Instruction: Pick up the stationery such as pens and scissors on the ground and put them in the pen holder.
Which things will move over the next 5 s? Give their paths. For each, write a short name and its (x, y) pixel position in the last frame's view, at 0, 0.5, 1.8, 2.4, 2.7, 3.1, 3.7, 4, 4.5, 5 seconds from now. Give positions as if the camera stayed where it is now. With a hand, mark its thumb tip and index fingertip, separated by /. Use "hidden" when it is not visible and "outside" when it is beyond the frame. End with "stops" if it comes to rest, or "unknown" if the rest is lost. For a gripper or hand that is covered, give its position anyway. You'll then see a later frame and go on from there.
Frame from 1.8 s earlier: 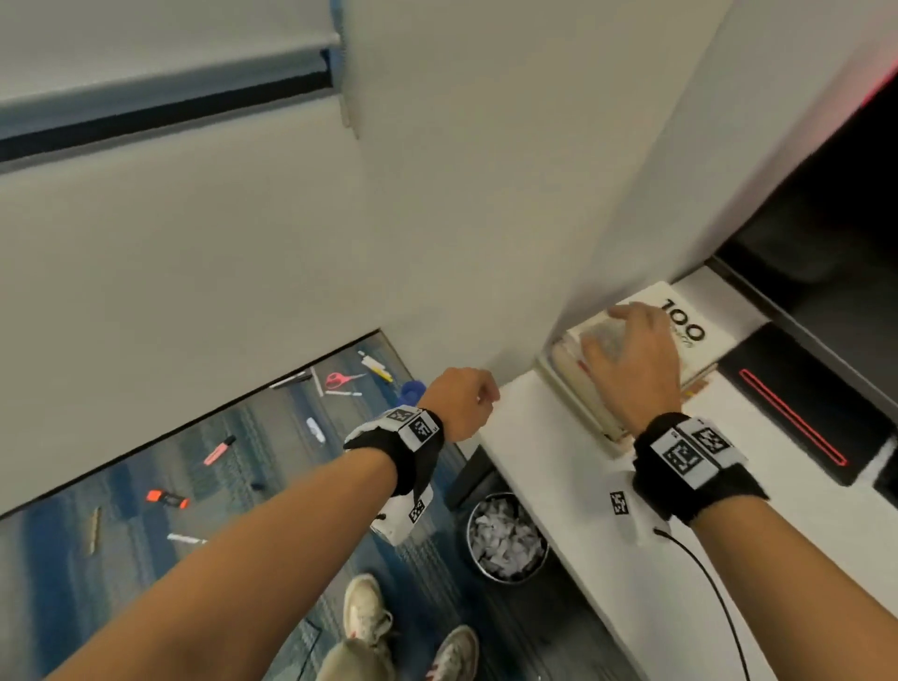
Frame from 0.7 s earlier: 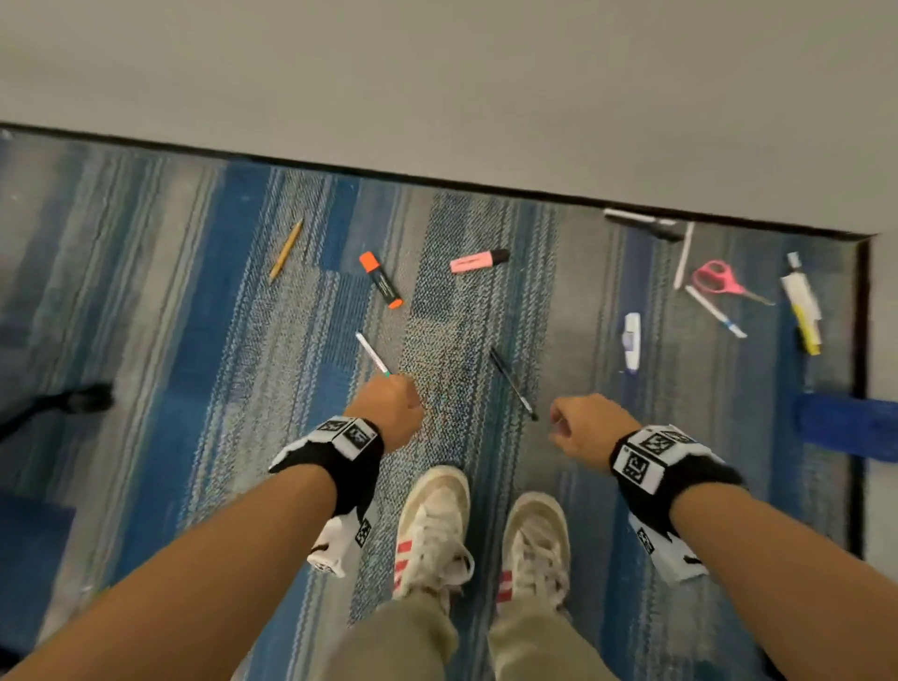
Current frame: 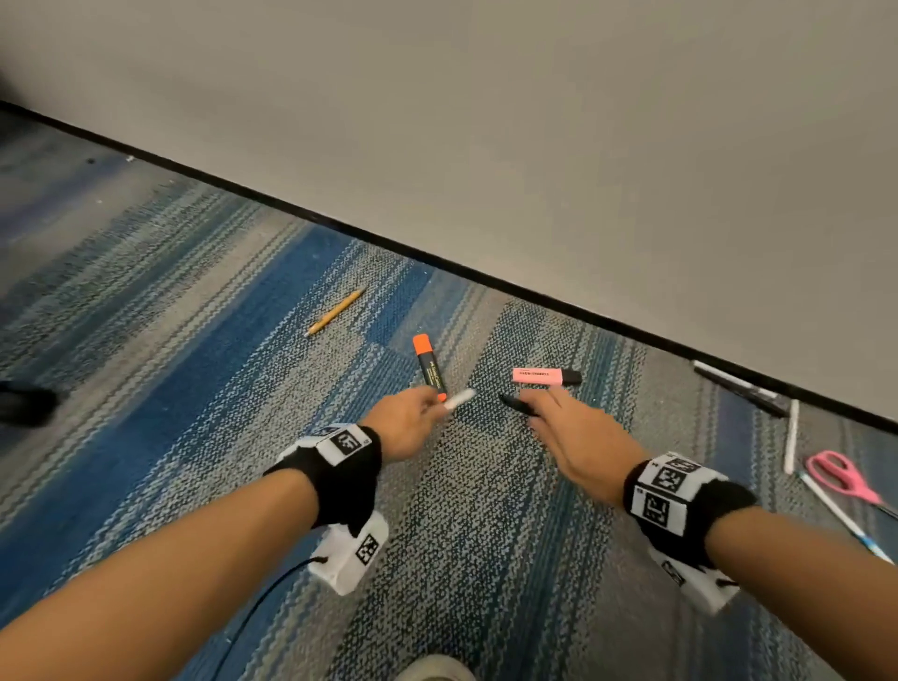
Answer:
blue pen holder: outside outside outside outside outside outside outside outside outside (715, 528)
orange and black highlighter: (429, 365) (425, 350) (553, 375) (587, 430) (741, 412) outside outside outside (873, 675) outside
pink highlighter: (546, 376) (546, 376) (534, 385) (573, 447) (708, 415) hidden hidden hidden hidden hidden
yellow pencil: (334, 312) (334, 312) (334, 312) (423, 306) (696, 408) hidden hidden hidden hidden hidden
white pen with teal tip: (456, 400) hidden (542, 333) (570, 383) hidden hidden hidden hidden (865, 632) (887, 601)
black pen: (518, 404) (540, 402) (548, 329) (575, 375) (784, 359) outside outside outside outside outside
left hand: (443, 408)/(438, 418) (461, 367)/(428, 371) (498, 375)/(482, 356) (408, 337)/(401, 334) (677, 421)/(679, 417) outside/(873, 582) (868, 627)/(827, 592) (856, 641)/(824, 615) outside/(773, 652) (788, 526)/(765, 552)
right hand: (527, 424)/(519, 408) (546, 421)/(545, 417) (515, 357)/(520, 370) (545, 414)/(547, 420) (702, 365)/(698, 373) outside outside outside outside (869, 653)/outside

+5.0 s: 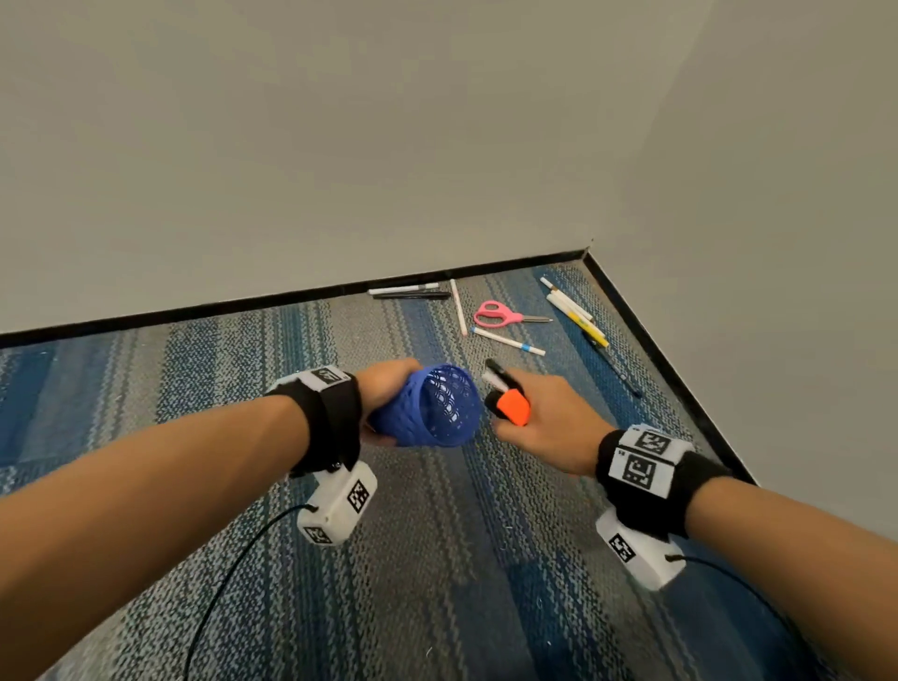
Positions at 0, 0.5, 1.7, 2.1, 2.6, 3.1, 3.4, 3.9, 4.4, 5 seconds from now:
blue pen holder: (428, 407) (409, 450) (397, 399) (440, 373) (461, 362) (468, 358) (470, 358) (474, 356) stops
orange and black highlighter: (514, 407) (425, 427) (417, 356) (452, 340) (473, 329) (481, 325) (483, 324) (488, 323) stops
yellow pencil: hidden hidden hidden (456, 311) (482, 300) (490, 294) (492, 292) (496, 294) hidden hidden
white pen with teal tip: (494, 381) hidden (400, 349) (431, 329) (456, 318) (464, 313) (466, 312) (471, 311) (474, 310) (479, 311)
black pen: (500, 372) hidden (413, 351) (445, 327) (469, 313) hidden hidden hidden hidden hidden
white and blue correction pen: (441, 377) (441, 377) (432, 338) (462, 345) (487, 329) (495, 320) (497, 317) (501, 316) stops
white pen with blue band: (509, 341) (509, 341) (509, 341) (509, 341) (548, 327) (555, 315) (558, 309) (586, 329) (594, 272) (605, 259)
yellow and white marker: (578, 319) (578, 319) (578, 319) (578, 319) (578, 319) (564, 302) (567, 283) (578, 289) (636, 268) (620, 258)
left hand: (431, 373)/(425, 403) (411, 511)/(414, 423) (416, 427)/(382, 377) (452, 401)/(417, 353) (479, 387)/(445, 346) (488, 378)/(449, 346) (489, 377)/(450, 347) (492, 374)/(456, 344) stops
right hand: (491, 423)/(502, 410) (428, 445)/(435, 438) (410, 370)/(420, 362) (520, 352)/(523, 323) (572, 310)/(574, 309) (560, 314)/(577, 307) (568, 299)/(576, 301) (573, 300)/(580, 308) (596, 275)/(600, 277) (582, 268)/(592, 278)

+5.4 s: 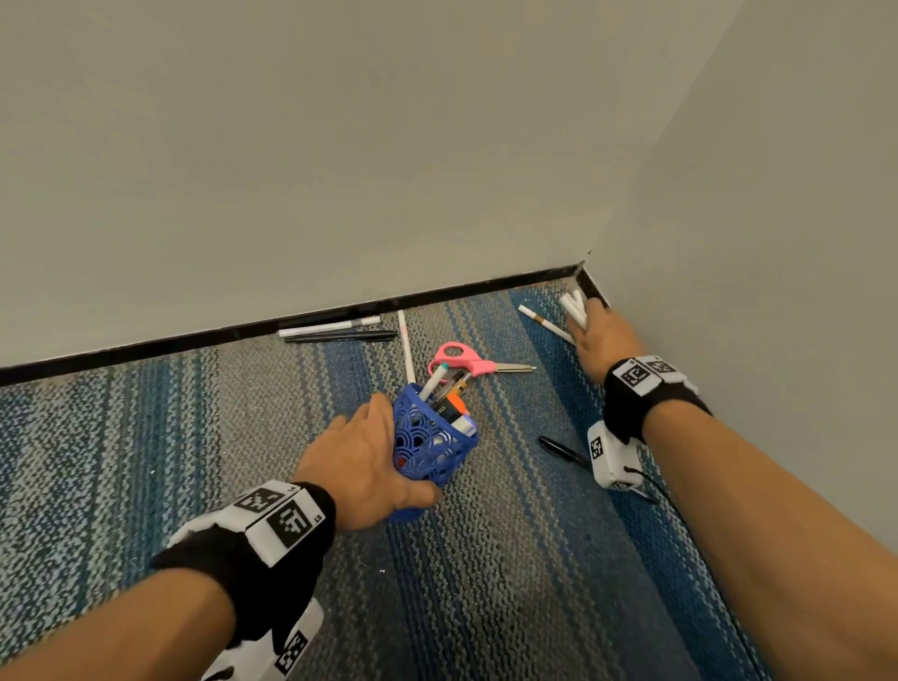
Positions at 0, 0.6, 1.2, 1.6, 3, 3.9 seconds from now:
blue pen holder: (428, 447) (432, 446) (366, 536) (307, 604) (324, 625) (226, 530)
orange and black highlighter: (455, 404) (459, 407) (417, 493) hidden (369, 528) (234, 447)
yellow pencil: hidden (463, 387) (429, 470) hidden (387, 493) (240, 415)
white pen with teal tip: (434, 382) (438, 383) (387, 464) hidden (338, 519) (207, 441)
white and blue correction pen: (463, 425) (468, 427) (412, 525) (361, 605) hidden hidden
white pen with blue band: (579, 300) (592, 376) (444, 598) outside hidden (235, 506)
yellow and white marker: (572, 310) (601, 377) (454, 608) outside outside (213, 495)
white pen with brown band: (546, 324) (577, 358) (396, 575) (264, 648) hidden hidden
black capped pen: (565, 452) (565, 452) (426, 558) (304, 650) (385, 552) (244, 448)
left hand: (441, 493)/(394, 436) (443, 496)/(400, 433) (361, 615)/(343, 514) outside/(284, 569) outside/(345, 548) (254, 587)/(218, 479)
right hand: (566, 319)/(582, 319) (588, 387)/(600, 381) (471, 534)/(480, 501) (346, 611)/(365, 557) (292, 412)/(285, 398) (343, 351)/(336, 322)

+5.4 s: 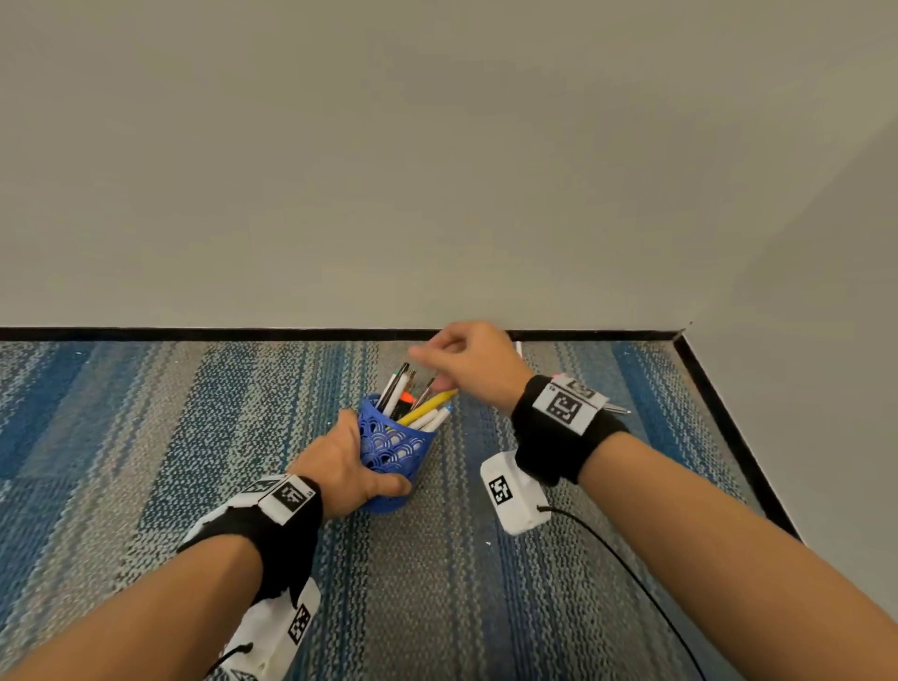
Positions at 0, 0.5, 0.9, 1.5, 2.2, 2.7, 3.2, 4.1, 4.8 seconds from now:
blue pen holder: (391, 448) (395, 452) (404, 449) (418, 444) (496, 401) (468, 280) hidden hidden hidden
pink scissors: (578, 414) (578, 414) (570, 412) (563, 410) (510, 345) (450, 106) hidden hidden hidden
orange and black highlighter: (406, 402) (411, 405) (421, 405) (438, 410) hidden hidden hidden hidden hidden
white pen with teal tip: (389, 390) (394, 393) (406, 393) (428, 392) hidden hidden hidden hidden hidden
white pen with blue band: (436, 420) (443, 425) (452, 425) (466, 430) (551, 357) (538, 194) hidden hidden hidden
yellow and white marker: (428, 407) (433, 412) (434, 417) (462, 418) (534, 357) (489, 168) hidden hidden hidden
black capped pen: (424, 390) (431, 397) (442, 398) (458, 405) hidden hidden hidden hidden hidden
pair of white and black pens: (400, 386) (407, 390) (417, 391) (438, 393) (514, 304) (445, 161) hidden hidden hidden
thin white pen: (518, 348) (513, 348) (466, 399) hidden hidden hidden hidden hidden hidden
left hand: (411, 489)/(373, 432) (413, 490)/(373, 441) (416, 485)/(378, 439) (421, 485)/(388, 438) (523, 455)/(478, 369) (508, 336)/(509, 207) unknown
right hand: (409, 348)/(424, 361) (520, 377)/(526, 377) (460, 381)/(451, 368) (567, 430)/(586, 431) (542, 293)/(578, 263) (433, 295)/(447, 227) unknown

